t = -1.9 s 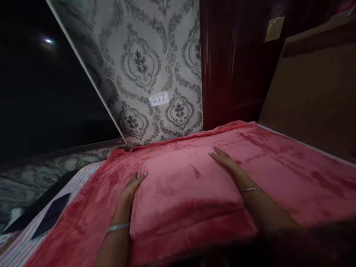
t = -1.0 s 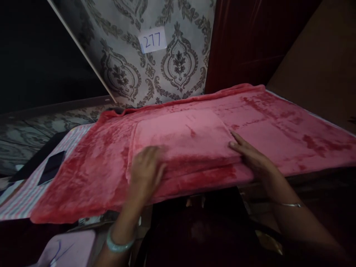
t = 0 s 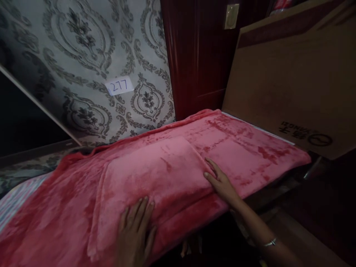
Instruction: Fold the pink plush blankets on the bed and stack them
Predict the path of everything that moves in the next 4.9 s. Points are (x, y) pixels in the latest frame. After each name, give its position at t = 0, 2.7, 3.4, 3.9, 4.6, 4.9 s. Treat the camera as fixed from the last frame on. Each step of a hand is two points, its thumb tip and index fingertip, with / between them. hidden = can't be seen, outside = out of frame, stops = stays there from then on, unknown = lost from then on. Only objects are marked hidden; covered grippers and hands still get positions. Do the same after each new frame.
folded pink plush blanket: (151, 185) (164, 188) (158, 190) (155, 192) (158, 190) (168, 188)
left hand: (147, 224)/(154, 203) (103, 201)/(104, 197) (93, 237)/(94, 227) (102, 250)/(98, 247) (87, 256)/(91, 251) (90, 255)/(96, 247)

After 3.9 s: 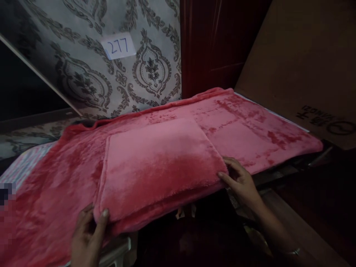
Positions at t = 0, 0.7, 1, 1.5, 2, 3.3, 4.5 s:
folded pink plush blanket: (157, 165) (159, 163) (170, 163) (168, 163) (169, 163) (163, 163) (159, 164)
left hand: (108, 208)/(105, 205) (95, 211)/(98, 208) (97, 211)/(103, 205) (108, 213)/(109, 213) (112, 212)/(113, 209) (96, 208)/(94, 216) (97, 205)/(104, 206)
right hand: (217, 171)/(217, 163) (225, 168)/(221, 164) (225, 167)/(223, 165) unknown

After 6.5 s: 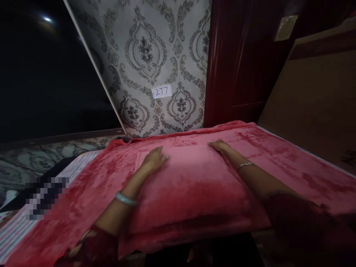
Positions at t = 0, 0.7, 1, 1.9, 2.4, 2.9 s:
folded pink plush blanket: (188, 184) (180, 184) (184, 183) stops
left hand: (166, 156)/(162, 148) (180, 157)/(173, 150) (172, 151)/(169, 153) (160, 149)/(156, 155) (157, 151)/(152, 159) unknown

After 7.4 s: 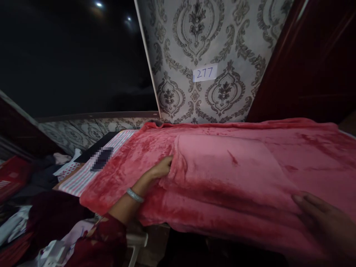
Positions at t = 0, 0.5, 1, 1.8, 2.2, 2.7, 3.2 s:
folded pink plush blanket: (225, 167) (226, 167) (224, 167) (220, 161) (223, 165) (229, 168) (228, 167)
left hand: (182, 173)/(185, 168) (182, 167)/(181, 157) (179, 167)/(182, 159) (175, 170)/(172, 162) (172, 170)/(169, 166) (170, 182)/(166, 177) (165, 174)/(162, 174)

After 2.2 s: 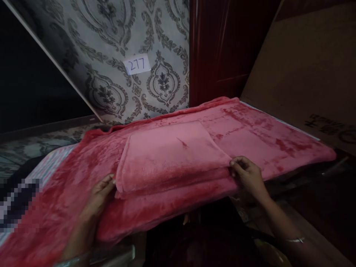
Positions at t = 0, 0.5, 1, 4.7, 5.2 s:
left hand: (121, 181)/(121, 177) (122, 195)/(117, 191) (113, 189)/(112, 190) unknown

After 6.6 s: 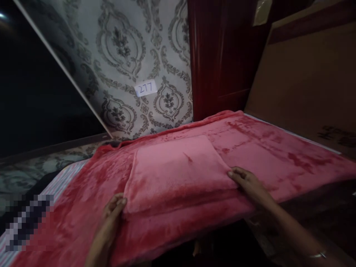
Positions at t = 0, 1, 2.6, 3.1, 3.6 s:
left hand: (126, 198)/(125, 195) (191, 156)/(187, 145) (214, 175)/(222, 160) (216, 175)/(222, 161) (215, 176)/(217, 155)
right hand: (227, 172)/(230, 178) (218, 164)/(214, 151) (201, 137)/(200, 138) (202, 136)/(202, 138) (194, 135)/(197, 137)

